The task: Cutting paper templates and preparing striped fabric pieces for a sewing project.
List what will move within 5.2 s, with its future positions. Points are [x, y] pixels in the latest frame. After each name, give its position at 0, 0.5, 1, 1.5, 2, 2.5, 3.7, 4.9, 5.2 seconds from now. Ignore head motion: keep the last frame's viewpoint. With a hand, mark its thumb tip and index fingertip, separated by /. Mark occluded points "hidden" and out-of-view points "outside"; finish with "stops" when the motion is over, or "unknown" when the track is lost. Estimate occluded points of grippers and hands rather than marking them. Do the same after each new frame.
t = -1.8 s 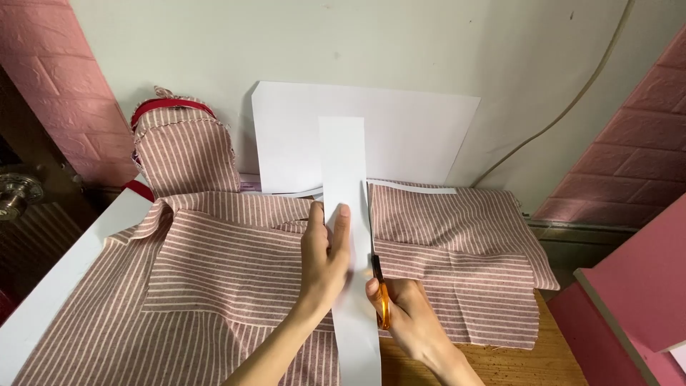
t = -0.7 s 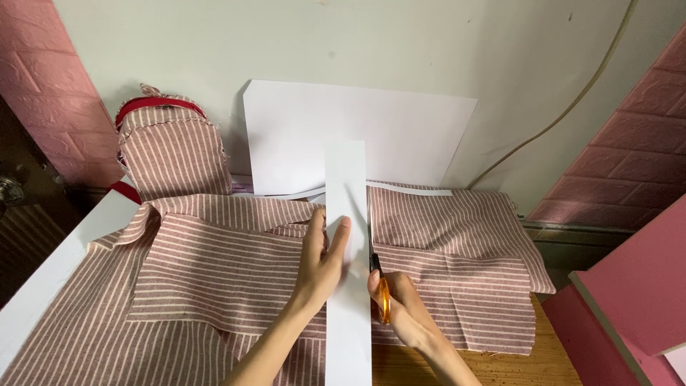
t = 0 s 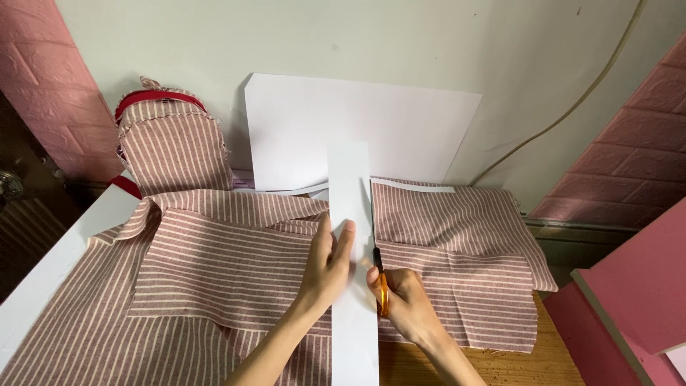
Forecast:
wide white paper strip: [357, 272] [362, 279] [230, 318] [315, 307] [347, 274] [342, 303] [346, 311] hidden hidden
orange-handled scissors: [377, 257] [385, 249] [405, 200] [393, 217] [402, 221] stops
rectangular striped fabric piece: [287, 277] [287, 277] [287, 277] [287, 277] [287, 277] [287, 277] [341, 292] [337, 323] [344, 314]
left hand: [351, 226]/[354, 233] [360, 232]/[366, 234] [192, 230]/[215, 210] [202, 264]/[209, 241] [203, 251]/[181, 255] [184, 277]/[170, 258] [218, 284]/[233, 274] [285, 332]/[293, 286] [288, 334]/[297, 291]
right hand: [369, 272]/[390, 306] [382, 265]/[391, 302] [413, 211]/[415, 205] [403, 230]/[395, 223] [481, 291]/[478, 283] [459, 310]/[453, 294] [473, 319]/[469, 312] [426, 339]/[425, 296] [439, 322]/[424, 295]

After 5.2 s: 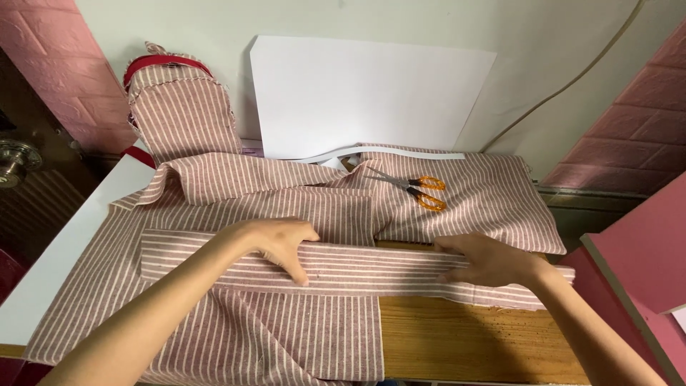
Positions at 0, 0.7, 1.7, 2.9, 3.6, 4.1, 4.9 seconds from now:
rectangular striped fabric piece: [354, 269] [351, 270] [335, 257] [347, 256] [362, 237] [354, 259] [343, 253]
left hand: [300, 292]/[308, 254] [276, 291]/[290, 257] [172, 267]/[185, 252] [300, 291]/[329, 273] [296, 235]/[318, 228] [286, 257]/[281, 255] [234, 245]/[235, 253]
right hand: [445, 280]/[432, 257] [461, 308]/[453, 288] [498, 283]/[501, 281] [438, 290]/[424, 272] [440, 243]/[431, 235] [431, 259]/[433, 252] [448, 259]/[448, 250]

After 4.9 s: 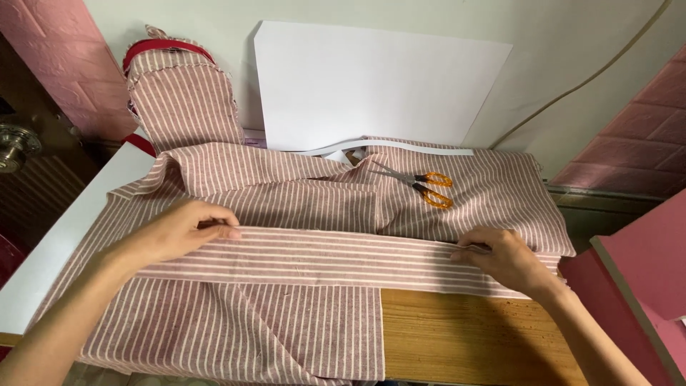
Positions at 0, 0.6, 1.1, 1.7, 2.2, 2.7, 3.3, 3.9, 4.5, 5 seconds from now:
rectangular striped fabric piece: [348, 258] [357, 224] [359, 263] [361, 263] [365, 270] [368, 254] [362, 254] [357, 245] [356, 246] [344, 245]
left hand: [234, 239]/[235, 248] [219, 214]/[233, 211] [207, 270]/[241, 268] [200, 273]/[253, 264] [228, 253]/[244, 246] [250, 239]/[261, 230] [221, 239]/[201, 241] [193, 218]/[195, 202] [191, 214]/[187, 213] [183, 215]/[174, 206]
right hand: [454, 260]/[455, 251] [495, 237]/[492, 230] [479, 292]/[459, 276] [477, 285]/[461, 275] [485, 273]/[480, 267] [471, 259]/[469, 249] [474, 253]/[467, 251] [475, 254]/[469, 249] [469, 255]/[469, 246] [496, 250]/[496, 247]

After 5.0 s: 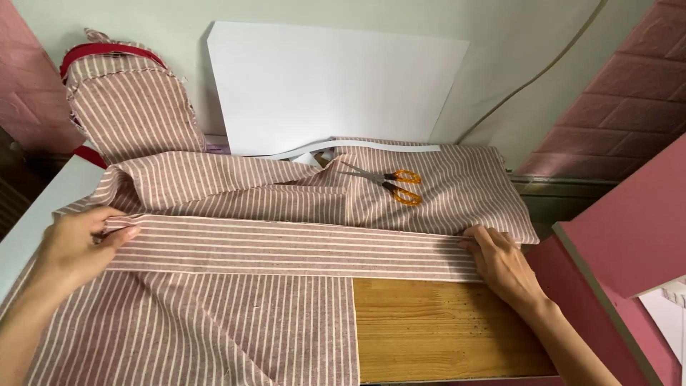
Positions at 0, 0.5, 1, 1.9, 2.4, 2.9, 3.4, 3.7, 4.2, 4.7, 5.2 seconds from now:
wide white paper strip: hidden hidden hidden hidden hidden [351, 246] [351, 246] [307, 253] [322, 262] [358, 225] [385, 141]
orange-handled scissors: [387, 181] [387, 181] [387, 181] [387, 181] [387, 181] [387, 181] [387, 181] [388, 180] [433, 177] [407, 178] [475, 127]
rectangular striped fabric piece: [316, 250] [305, 257] [305, 251] [315, 246] [313, 248] [313, 264] [303, 290] stops
left hand: [141, 231]/[131, 222] [122, 242]/[107, 229] [118, 235]/[116, 227] [251, 256]/[252, 224] [236, 229]/[243, 225] [259, 248]/[270, 231] [245, 331]/[244, 312] [293, 289]/[289, 275] [315, 262]/[309, 253] [351, 195]/[348, 194] [378, 243]/[367, 174]
right hand: [467, 245]/[466, 242] [464, 248]/[458, 240] [463, 246]/[459, 241] [426, 238]/[425, 232] [438, 238]/[433, 238] [454, 313]/[436, 300] [427, 208]/[421, 197] [400, 191]/[395, 176] [441, 195]/[444, 184] [359, 225]/[386, 197] [391, 134]/[431, 138]

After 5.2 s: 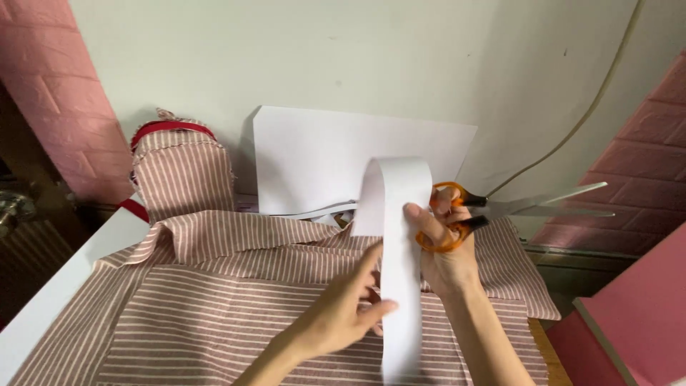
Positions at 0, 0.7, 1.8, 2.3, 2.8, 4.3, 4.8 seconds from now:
wide white paper strip: [401, 214] [336, 177] [409, 249] [381, 229] [410, 231] [350, 233] [335, 246]
orange-handled scissors: [482, 210] [428, 229] [459, 234] [430, 247] [491, 248] [455, 240] [434, 251]
left hand: [393, 311]/[384, 243] [345, 254]/[323, 212] [368, 268]/[363, 277] [364, 264]/[354, 243] [346, 257]/[341, 245] [277, 216]/[273, 208] [269, 210]/[262, 201]
right hand: [407, 211]/[444, 216] [420, 237]/[392, 245] [444, 224]/[416, 212] [387, 259]/[405, 255] [450, 230]/[453, 229] [417, 259]/[428, 242] [398, 280]/[390, 265]

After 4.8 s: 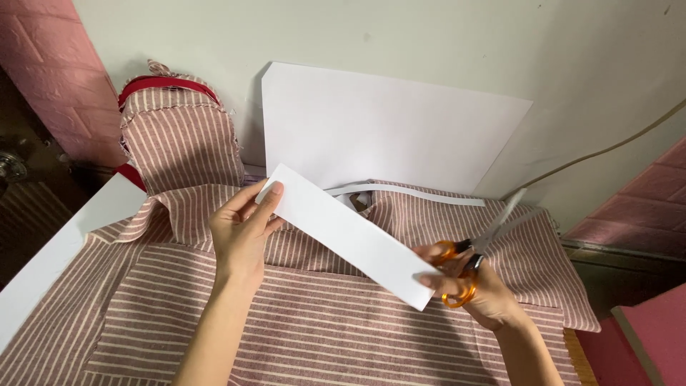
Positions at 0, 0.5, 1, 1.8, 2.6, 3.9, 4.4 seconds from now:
wide white paper strip: [352, 237] [358, 223] [370, 202] [281, 125] [324, 128] [312, 127] [312, 130]
orange-handled scissors: [472, 253] [448, 260] [449, 266] [391, 292] [379, 297] stops
left hand: [277, 192]/[269, 179] [321, 216]/[325, 201] [363, 251]/[349, 205] [315, 215]/[275, 165] [335, 230]/[309, 176] [331, 227]/[302, 174] [330, 227]/[303, 174]
right hand: [423, 282]/[413, 262] [396, 277]/[403, 273] [392, 270]/[403, 265] [391, 318]/[374, 329] [376, 317]/[366, 333] [374, 311]/[373, 334] [374, 309]/[373, 333]

